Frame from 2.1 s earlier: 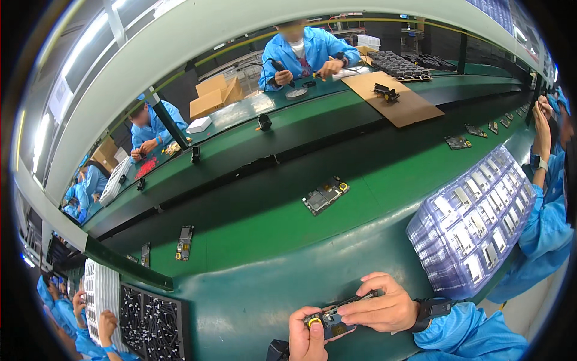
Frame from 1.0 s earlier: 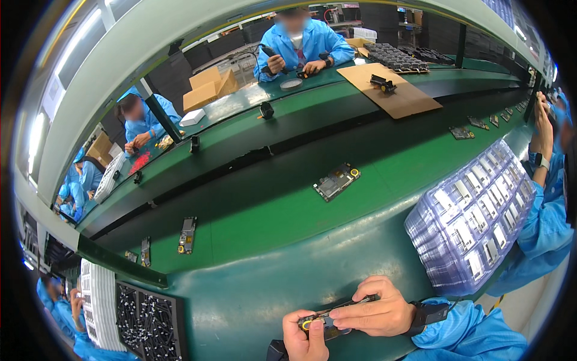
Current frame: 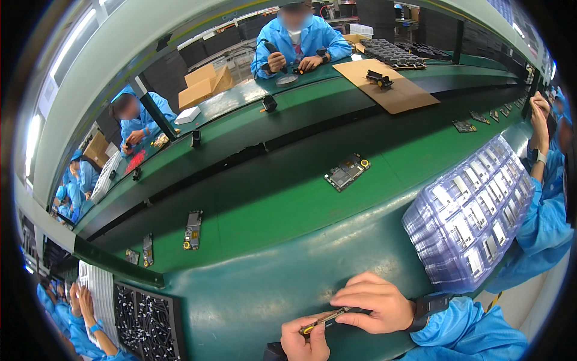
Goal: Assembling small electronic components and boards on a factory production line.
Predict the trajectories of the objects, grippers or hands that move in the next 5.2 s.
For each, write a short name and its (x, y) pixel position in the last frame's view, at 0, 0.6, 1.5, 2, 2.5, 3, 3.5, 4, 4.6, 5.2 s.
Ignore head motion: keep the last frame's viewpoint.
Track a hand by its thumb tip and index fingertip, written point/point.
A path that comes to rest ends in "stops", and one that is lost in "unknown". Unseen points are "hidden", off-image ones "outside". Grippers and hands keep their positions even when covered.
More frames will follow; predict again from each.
circuit board with yellow ring: (328, 318) (337, 319) (317, 190) stops
circuit board with yellow ring: (193, 230) (193, 230) (193, 230) (193, 230) (193, 230) (193, 230) (217, 249) (355, 334) (328, 328) (327, 327)
small silver metal shield cover: hidden hidden hidden (476, 273) (484, 267) (409, 310) (344, 329) (332, 307) (331, 314) (328, 320)
left hand: (319, 323)/(310, 315) (328, 313)/(325, 307) (241, 278)/(234, 265) (294, 300)/(286, 285) (287, 297)/(283, 283) (236, 239)/(208, 238) (215, 255)/(204, 245) (311, 316)/(307, 299) (313, 324)/(310, 305) (316, 322)/(311, 309)
right hand: (343, 318)/(338, 306) (339, 320)/(339, 306) (302, 290)/(300, 283) (478, 285)/(475, 274) (492, 279)/(488, 269) (336, 334)/(335, 330) (354, 331)/(351, 328) (351, 316)/(345, 313) (348, 321)/(343, 317) (349, 323)/(337, 321)

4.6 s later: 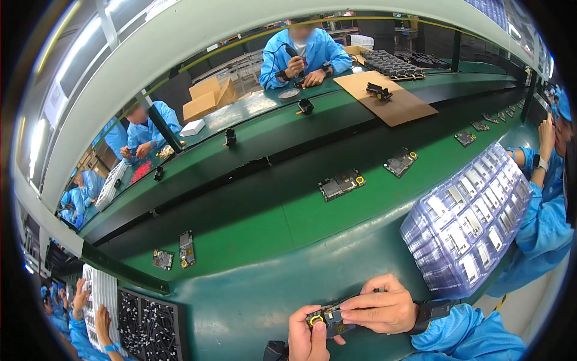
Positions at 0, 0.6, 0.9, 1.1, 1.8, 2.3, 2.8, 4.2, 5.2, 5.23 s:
circuit board with yellow ring: (334, 318) (333, 319) (333, 320) (333, 320) (339, 315) (340, 324) (342, 323) (343, 313) stops
left hand: (320, 322)/(317, 305) (322, 321)/(317, 310) (320, 323)/(314, 314) (322, 323)/(315, 314) (329, 321)/(324, 312) (323, 316)/(329, 299) (315, 314)/(325, 302) (315, 315)/(324, 300) (311, 312)/(324, 299) (311, 312)/(323, 299)

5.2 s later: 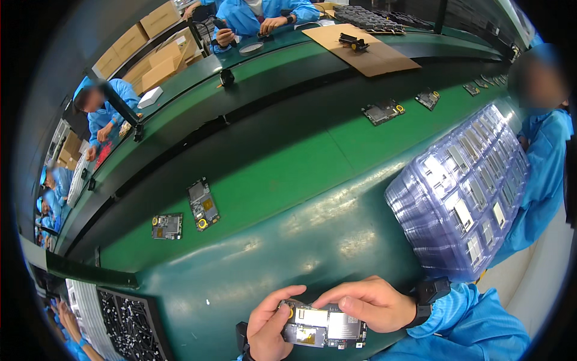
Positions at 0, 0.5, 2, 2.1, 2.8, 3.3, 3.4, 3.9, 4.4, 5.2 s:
circuit board with yellow ring: (325, 325) (326, 325) (313, 303) (313, 303) (321, 301) (310, 304) (311, 303) (306, 300) (316, 301) (317, 311)
left hand: (286, 303)/(299, 285) (288, 306)/(303, 288) (310, 316)/(292, 312) (311, 316)/(293, 312) (312, 315)/(307, 312) (309, 318)/(304, 311) (310, 318)/(305, 312) (307, 317)/(293, 311) (314, 315)/(303, 308) (311, 316)/(275, 286)
right hand: (341, 303)/(318, 303) (342, 298)/(319, 301) (338, 357)/(336, 348) (338, 357)/(336, 348) (343, 352)/(339, 344) (341, 360)/(337, 353) (343, 360)/(339, 353) outside/(348, 353) (342, 358)/(340, 345) (333, 305)/(321, 283)

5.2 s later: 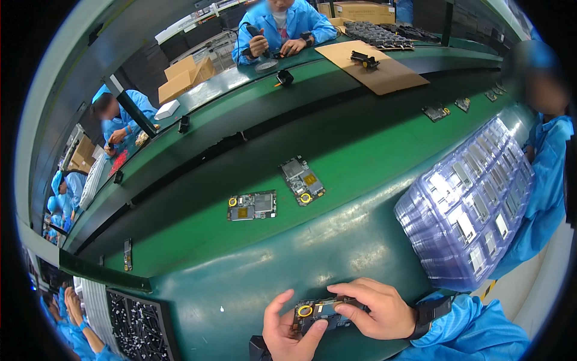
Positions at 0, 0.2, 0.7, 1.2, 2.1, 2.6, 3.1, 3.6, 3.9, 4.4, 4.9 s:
circuit board with yellow ring: (328, 314) (324, 318) (312, 326) (317, 326) (322, 332) (324, 328) (327, 336) (330, 338) stops
small silver metal shield cover: (326, 310) (327, 313) hidden hidden (332, 326) (334, 329) (335, 332) stops
left hand: (322, 318)/(292, 289) (324, 321)/(312, 300) (322, 319)/(325, 306) (328, 319)/(330, 305) (323, 326)/(327, 311) (326, 328)/(321, 304) (331, 339)/(317, 292) (336, 343)/(322, 296) (332, 337)/(319, 299) (334, 343)/(321, 299) (338, 344)/(324, 301)
right hand: (343, 310)/(333, 289) (339, 315)/(332, 292) (339, 331)/(335, 326) (344, 356)/(341, 349) (344, 319)/(337, 311) (341, 325)/(341, 315) (346, 324)/(341, 316) (349, 326)/(343, 320) stops

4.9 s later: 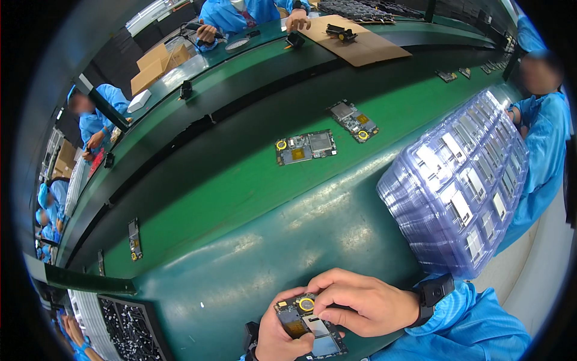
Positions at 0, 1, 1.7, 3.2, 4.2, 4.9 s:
left hand: (315, 333)/(303, 287) (310, 335)/(307, 303) (321, 334)/(309, 303) (319, 335)/(296, 304) (327, 333)/(309, 299) (331, 327)/(306, 301)
right hand: (326, 317)/(318, 310) (330, 317)/(322, 313) (333, 319)/(329, 310) (333, 319)/(327, 309) (335, 315)/(335, 308) (336, 316)/(332, 307)

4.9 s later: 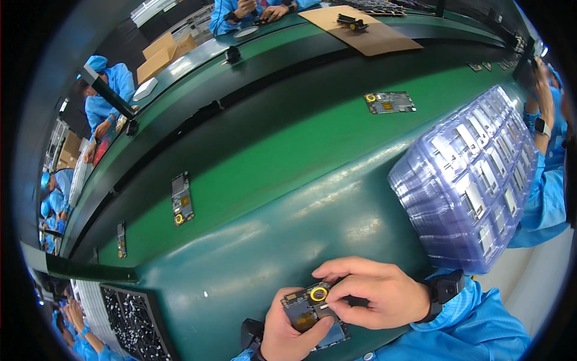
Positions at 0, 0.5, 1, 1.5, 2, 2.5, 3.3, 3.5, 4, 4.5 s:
circuit board with yellow ring: (316, 319) (315, 318) (318, 316) (317, 319) (315, 318) (312, 316) (305, 318) (306, 312) (308, 314) (305, 291)
left hand: (332, 318)/(311, 290) (333, 320)/(312, 293) (337, 321)/(315, 293) (336, 325)/(316, 293) (338, 325)/(316, 293) (331, 320)/(309, 291) (324, 323)/(305, 289) (326, 315)/(302, 295) (322, 314)/(304, 305) (313, 297)/(301, 287)
right hand: (338, 309)/(334, 299) (338, 308)/(336, 299) (339, 308)/(338, 299) (339, 314)/(337, 305) (337, 308)/(336, 301) (332, 308)/(323, 289) (329, 314)/(313, 290) (327, 314)/(316, 286) (328, 316)/(313, 298) (319, 290)/(311, 271)

